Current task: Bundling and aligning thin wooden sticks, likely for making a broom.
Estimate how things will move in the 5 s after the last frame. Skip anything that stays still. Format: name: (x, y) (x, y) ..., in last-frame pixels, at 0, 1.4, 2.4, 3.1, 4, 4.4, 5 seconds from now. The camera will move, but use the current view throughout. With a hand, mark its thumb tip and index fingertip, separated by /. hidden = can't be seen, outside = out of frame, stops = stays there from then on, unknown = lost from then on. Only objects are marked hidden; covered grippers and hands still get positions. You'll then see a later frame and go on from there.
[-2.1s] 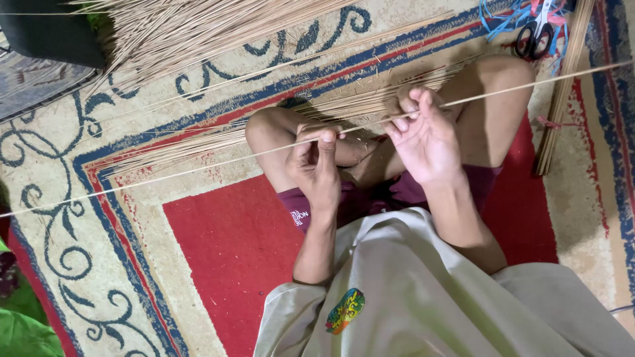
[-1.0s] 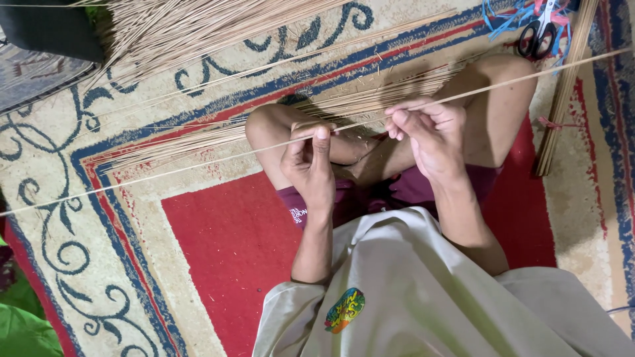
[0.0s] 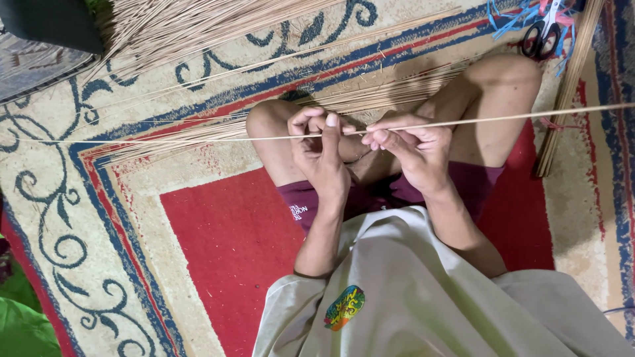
long thin wooden stick: (357, 133) (356, 121) (375, 127) (378, 132) (382, 132) (369, 125) (363, 120)
left hand: (333, 117)/(319, 112) (347, 126)/(338, 106) (370, 127)/(374, 130) (368, 132)/(373, 134) (376, 136)/(383, 136) (352, 126)/(362, 126) (341, 120)/(346, 121)
right hand: (374, 133)/(370, 133) (404, 112)/(395, 107) (429, 97)/(395, 115) (414, 101)/(404, 119) (414, 97)/(401, 116) (394, 115)/(384, 115) (411, 105)/(394, 107)

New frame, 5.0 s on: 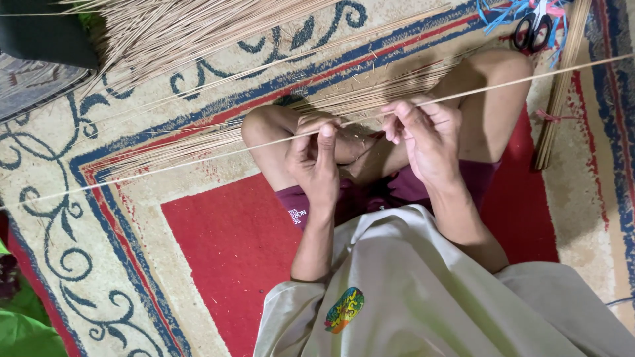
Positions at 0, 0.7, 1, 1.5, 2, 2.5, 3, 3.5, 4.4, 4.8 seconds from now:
long thin wooden stick: (353, 122) (356, 124) (366, 128) (350, 127) (351, 128) (350, 126) (349, 120) (351, 122) (358, 125) (358, 130)
left hand: (331, 123)/(336, 123) (344, 122)/(348, 123) (358, 127)/(362, 129) (333, 122)/(339, 124) (338, 123)/(344, 127) (340, 122)/(345, 124) (327, 121)/(335, 122) (330, 123)/(338, 123) (352, 127)/(352, 122) (348, 128)/(351, 130)
right hand: (401, 104)/(384, 107) (360, 127)/(358, 118) (385, 104)/(375, 119) (357, 144)/(353, 135) (361, 138)/(359, 133) (368, 126)/(360, 130) (373, 122)/(361, 129) (378, 121)/(371, 128) (377, 117)/(364, 121) (366, 125)/(362, 138)

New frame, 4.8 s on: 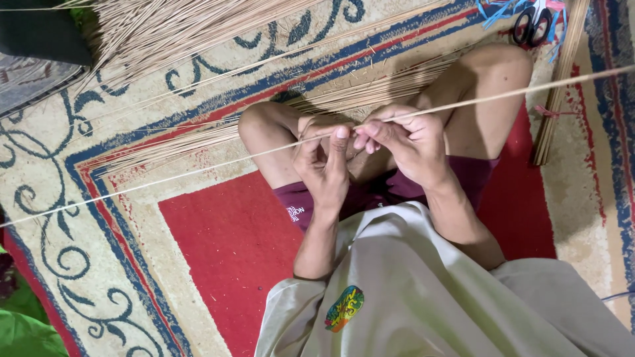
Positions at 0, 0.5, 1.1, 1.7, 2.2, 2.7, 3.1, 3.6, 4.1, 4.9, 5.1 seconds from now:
long thin wooden stick: (355, 127) (355, 125) (364, 120) (360, 122) (363, 123) (362, 122) (366, 120) (362, 124) (364, 117) (358, 126) (357, 125)
left hand: (345, 125)/(348, 128) (347, 122)/(350, 125) (364, 128)/(361, 118) (343, 123)/(348, 121) (359, 124)/(358, 121) (357, 125)/(357, 120) (371, 132)/(364, 119) (355, 127)/(357, 139) (360, 129)/(358, 115) (336, 125)/(347, 128) (338, 124)/(348, 126)
right hand: (364, 122)/(360, 135) (366, 118)/(362, 136) (382, 107)/(374, 131) (390, 108)/(377, 131) (389, 112)/(374, 135) (379, 126)/(372, 134) (405, 103)/(383, 119) (390, 113)/(378, 131) (396, 102)/(379, 121) (365, 128)/(365, 131) (369, 132)/(369, 113)

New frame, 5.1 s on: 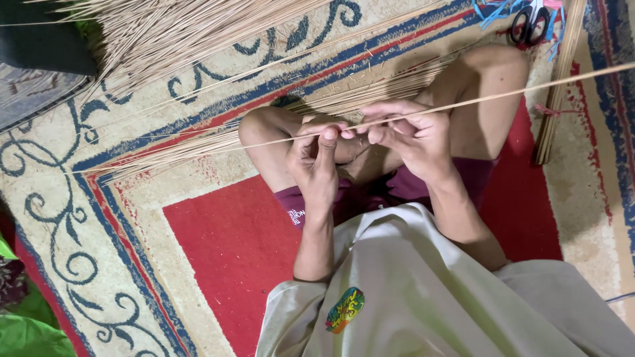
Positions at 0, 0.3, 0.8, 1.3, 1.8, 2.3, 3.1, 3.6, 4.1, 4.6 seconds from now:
long thin wooden stick: (352, 127) (373, 128) (366, 129) (386, 139) (363, 131) (375, 138) (360, 133) (367, 135) (357, 125) (351, 125)
left hand: (334, 126)/(343, 129) (358, 133)/(367, 132) (349, 130)/(361, 130) (379, 157)/(391, 149) (339, 137)/(354, 134) (363, 162)/(373, 156) (342, 137)/(347, 127) (359, 143)/(362, 137) (336, 129)/(339, 132) (335, 126)/(337, 125)
right hand: (365, 133)/(364, 115) (387, 109)/(385, 113) (373, 128)/(368, 123) (393, 109)/(392, 127) (382, 127)/(375, 119) (386, 116)/(386, 124) (379, 130)/(377, 126) (396, 119)/(389, 121) (436, 87)/(421, 85) (364, 136)/(365, 107)

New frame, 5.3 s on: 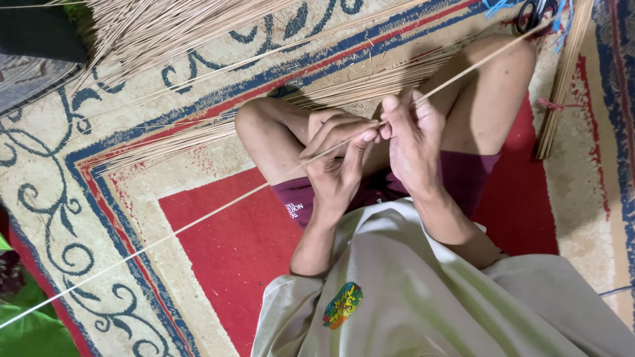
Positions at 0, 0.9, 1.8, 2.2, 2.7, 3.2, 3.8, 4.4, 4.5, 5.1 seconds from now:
long thin wooden stick: (377, 126) (367, 125) (348, 122) (351, 125) (357, 126) (357, 124) (364, 131) (357, 126) (355, 125) (355, 121)
left hand: (373, 129)/(376, 126) (362, 128)/(367, 126) (321, 124)/(333, 124) (326, 129)/(339, 129) (335, 129)/(349, 127) (331, 125)/(347, 128) (343, 134)/(360, 132) (334, 127)/(346, 129) (332, 125)/(345, 127) (336, 124)/(348, 124)
right hand: (388, 100)/(385, 115) (376, 120)/(373, 122) (375, 126)/(366, 111) (381, 124)/(393, 102) (381, 114)/(381, 116) (403, 95)/(413, 69) (375, 125)/(380, 120) (383, 104)/(391, 66) (383, 100)/(385, 100) (368, 113)/(365, 112)

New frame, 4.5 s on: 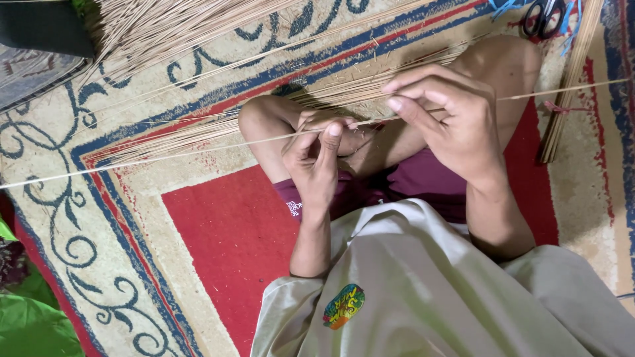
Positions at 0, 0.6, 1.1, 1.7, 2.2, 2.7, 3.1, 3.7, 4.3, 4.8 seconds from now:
left hand: (336, 123)/(349, 125) (340, 122)/(352, 122) (351, 124)/(357, 120) (331, 124)/(344, 129) (347, 127)/(352, 125) (330, 125)/(343, 129) (344, 134)/(354, 133) (331, 128)/(344, 128) (336, 131)/(347, 130) (342, 124)/(351, 125)
right hand: (388, 99)/(389, 99) (372, 112)/(369, 110) (372, 110)/(376, 103) (367, 124)/(369, 115) (362, 124)/(359, 121) (370, 137)/(371, 111) (371, 124)/(375, 120) (376, 142)/(374, 106) (385, 107)/(392, 122) (382, 130)/(383, 116)

